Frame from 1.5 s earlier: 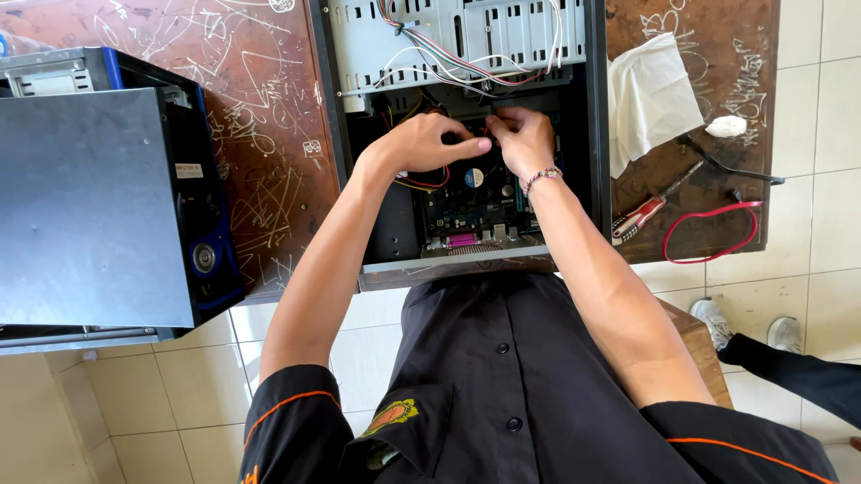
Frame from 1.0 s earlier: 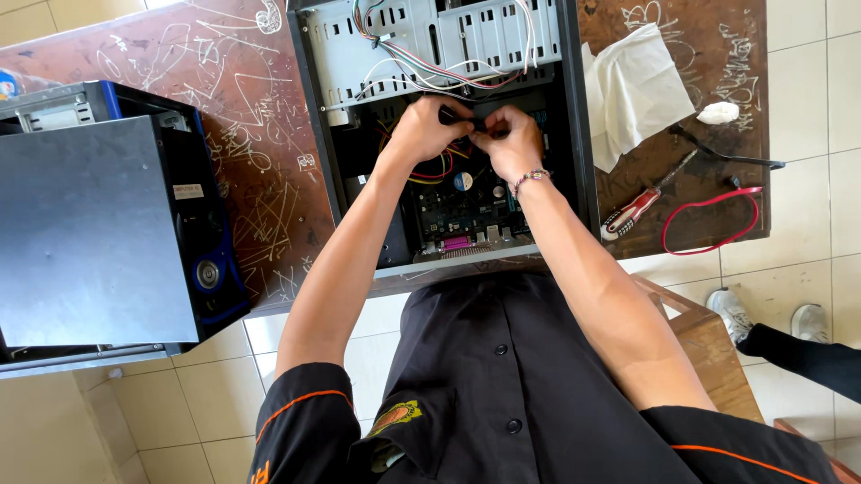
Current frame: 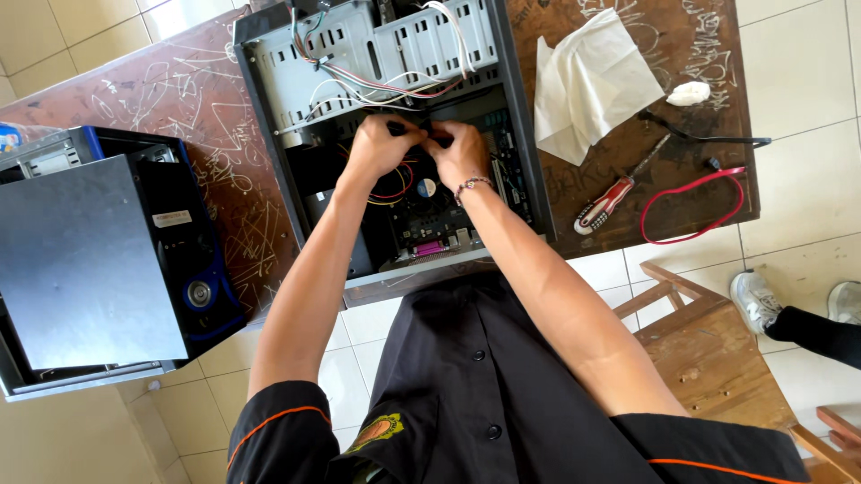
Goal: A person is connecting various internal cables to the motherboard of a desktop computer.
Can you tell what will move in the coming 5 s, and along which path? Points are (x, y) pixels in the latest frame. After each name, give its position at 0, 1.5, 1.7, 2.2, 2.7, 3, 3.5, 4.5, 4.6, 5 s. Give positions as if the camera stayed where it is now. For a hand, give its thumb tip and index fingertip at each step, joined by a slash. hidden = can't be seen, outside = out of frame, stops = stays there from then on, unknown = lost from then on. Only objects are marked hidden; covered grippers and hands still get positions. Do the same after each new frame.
bundle of red, yellow and black power cables: (405, 165) (409, 156) (409, 157) (413, 151) (418, 145) stops
left hand: (424, 133)/(421, 132) (413, 114)/(414, 144) (415, 115)/(416, 141) (410, 121)/(413, 127) (416, 119)/(412, 121) (414, 120)/(413, 121) (410, 119)/(414, 122) (416, 122)/(415, 123) (415, 123)/(416, 124) (415, 131)/(406, 119)
right hand: (421, 141)/(426, 126) (428, 129)/(433, 121) (427, 129)/(433, 123) (425, 127)/(430, 120) (424, 124)/(426, 113) (425, 124)/(425, 112) (423, 123)/(424, 112) (420, 125)/(419, 112) (419, 126)/(418, 112) (431, 129)/(432, 121)

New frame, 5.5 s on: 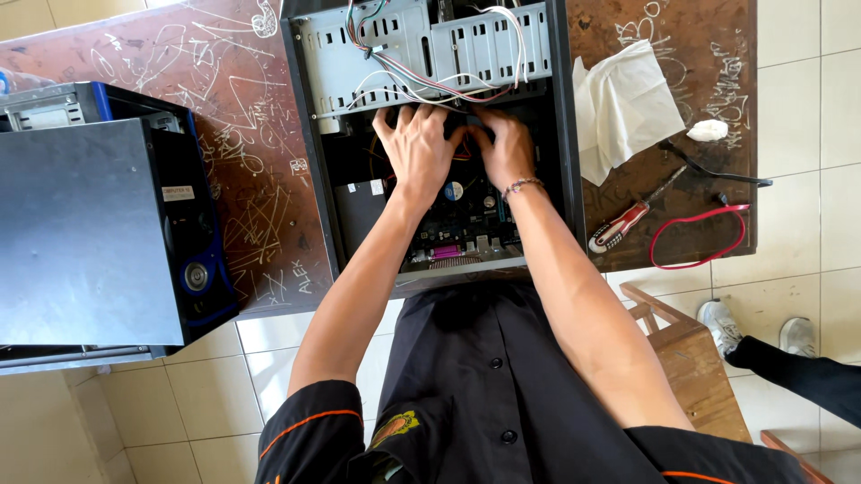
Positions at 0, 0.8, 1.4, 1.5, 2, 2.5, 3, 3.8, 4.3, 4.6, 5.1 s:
bundle of red, yellow and black power cables: (460, 151) (458, 150) (412, 153) (408, 151) (389, 135) (414, 126) (424, 124) (391, 138) (342, 156) (337, 159) (354, 146)
left hand: (460, 135)/(445, 118) (457, 130)/(447, 120) (389, 110)/(384, 110) (378, 113)/(373, 117) (335, 113)/(337, 131) (384, 144)/(380, 131) (400, 120)/(398, 116) (364, 141)/(343, 110) (335, 142)/(315, 109) (307, 130)/(292, 112) (338, 152)/(332, 126)
right hand: (471, 125)/(467, 109) (469, 128)/(460, 109) (450, 150)/(447, 142) (452, 135)/(450, 130) (462, 118)/(463, 119) (478, 133)/(472, 125) (477, 125)/(475, 128) (429, 130)/(434, 112) (363, 160)/(339, 107) (385, 164)/(342, 142) (370, 160)/(356, 140)

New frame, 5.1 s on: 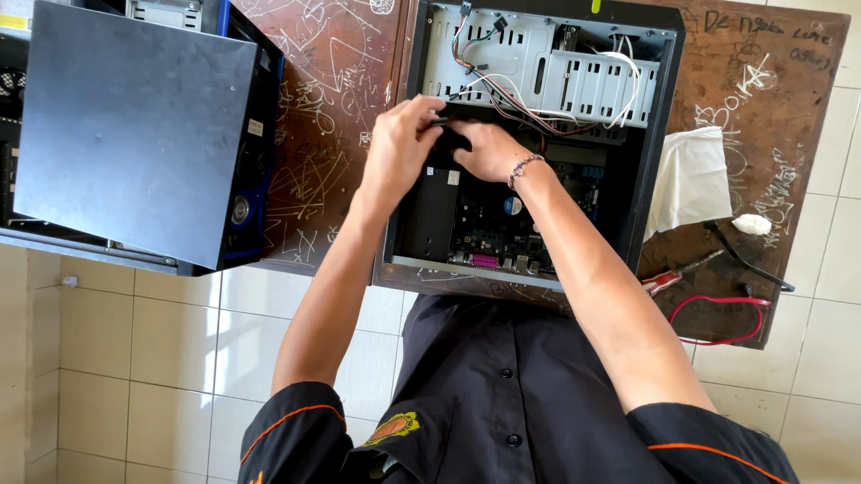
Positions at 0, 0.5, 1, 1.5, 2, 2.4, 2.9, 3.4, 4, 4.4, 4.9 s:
bundle of red, yellow and black power cables: (447, 132) (445, 140) (443, 148) (441, 146) (442, 148) (439, 153) (435, 149) (441, 154) stops
left hand: (436, 131)/(443, 105) (434, 144)/(427, 124) (408, 93)/(410, 90) (422, 118)/(418, 105) (422, 117)/(419, 110) stops
right hand: (452, 150)/(443, 128) (431, 156)/(435, 155) (435, 148)/(446, 164) (434, 152)/(456, 165) (433, 155)/(439, 167) (428, 158)/(440, 168) (421, 143)/(455, 156) (432, 151)/(428, 155) stops

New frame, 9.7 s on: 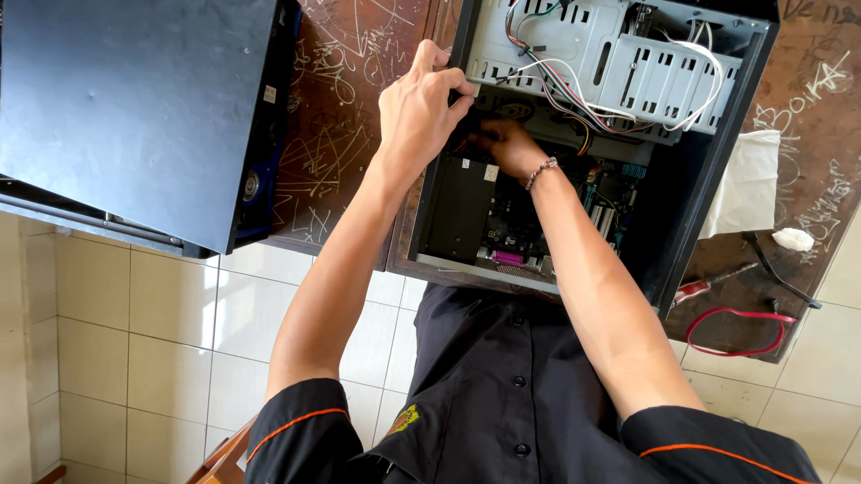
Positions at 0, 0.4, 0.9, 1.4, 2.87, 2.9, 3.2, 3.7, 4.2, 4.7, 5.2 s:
right hand: (468, 138)/(466, 144) (461, 136)/(475, 141) (455, 137)/(471, 133) (458, 152)/(481, 142) (476, 124)/(474, 134) (472, 123)/(476, 134) (471, 129)/(470, 137) (466, 128)/(487, 144) (464, 135)/(475, 148) (463, 130)/(459, 132) (463, 124)/(459, 133)

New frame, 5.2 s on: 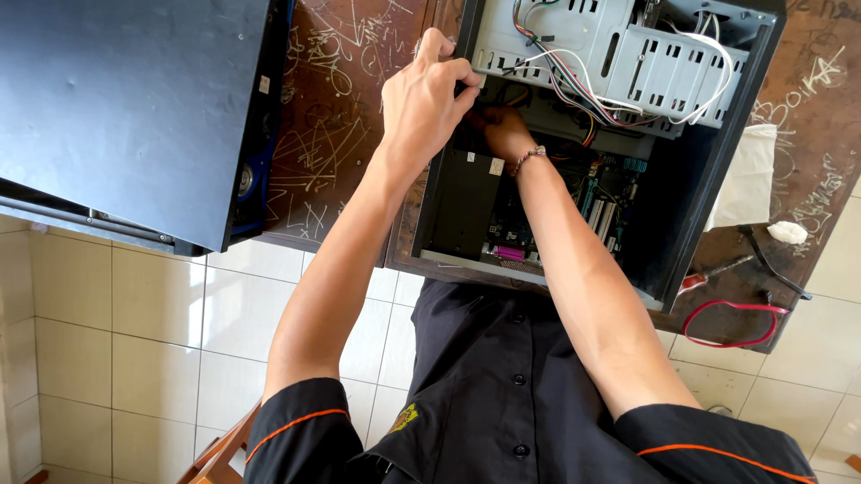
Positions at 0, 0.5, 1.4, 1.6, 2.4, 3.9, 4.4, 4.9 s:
bundle of red, yellow and black power cables: (475, 124) (476, 122) (484, 112) (484, 115) (483, 114) (484, 114) (502, 123) (531, 128)
right hand: (465, 115)/(461, 124) (468, 115)/(474, 127) (463, 118)/(478, 90) (462, 118)/(477, 93) (464, 115)/(477, 94) (463, 117)/(480, 98) (520, 120)/(503, 111) (584, 154)/(583, 135)

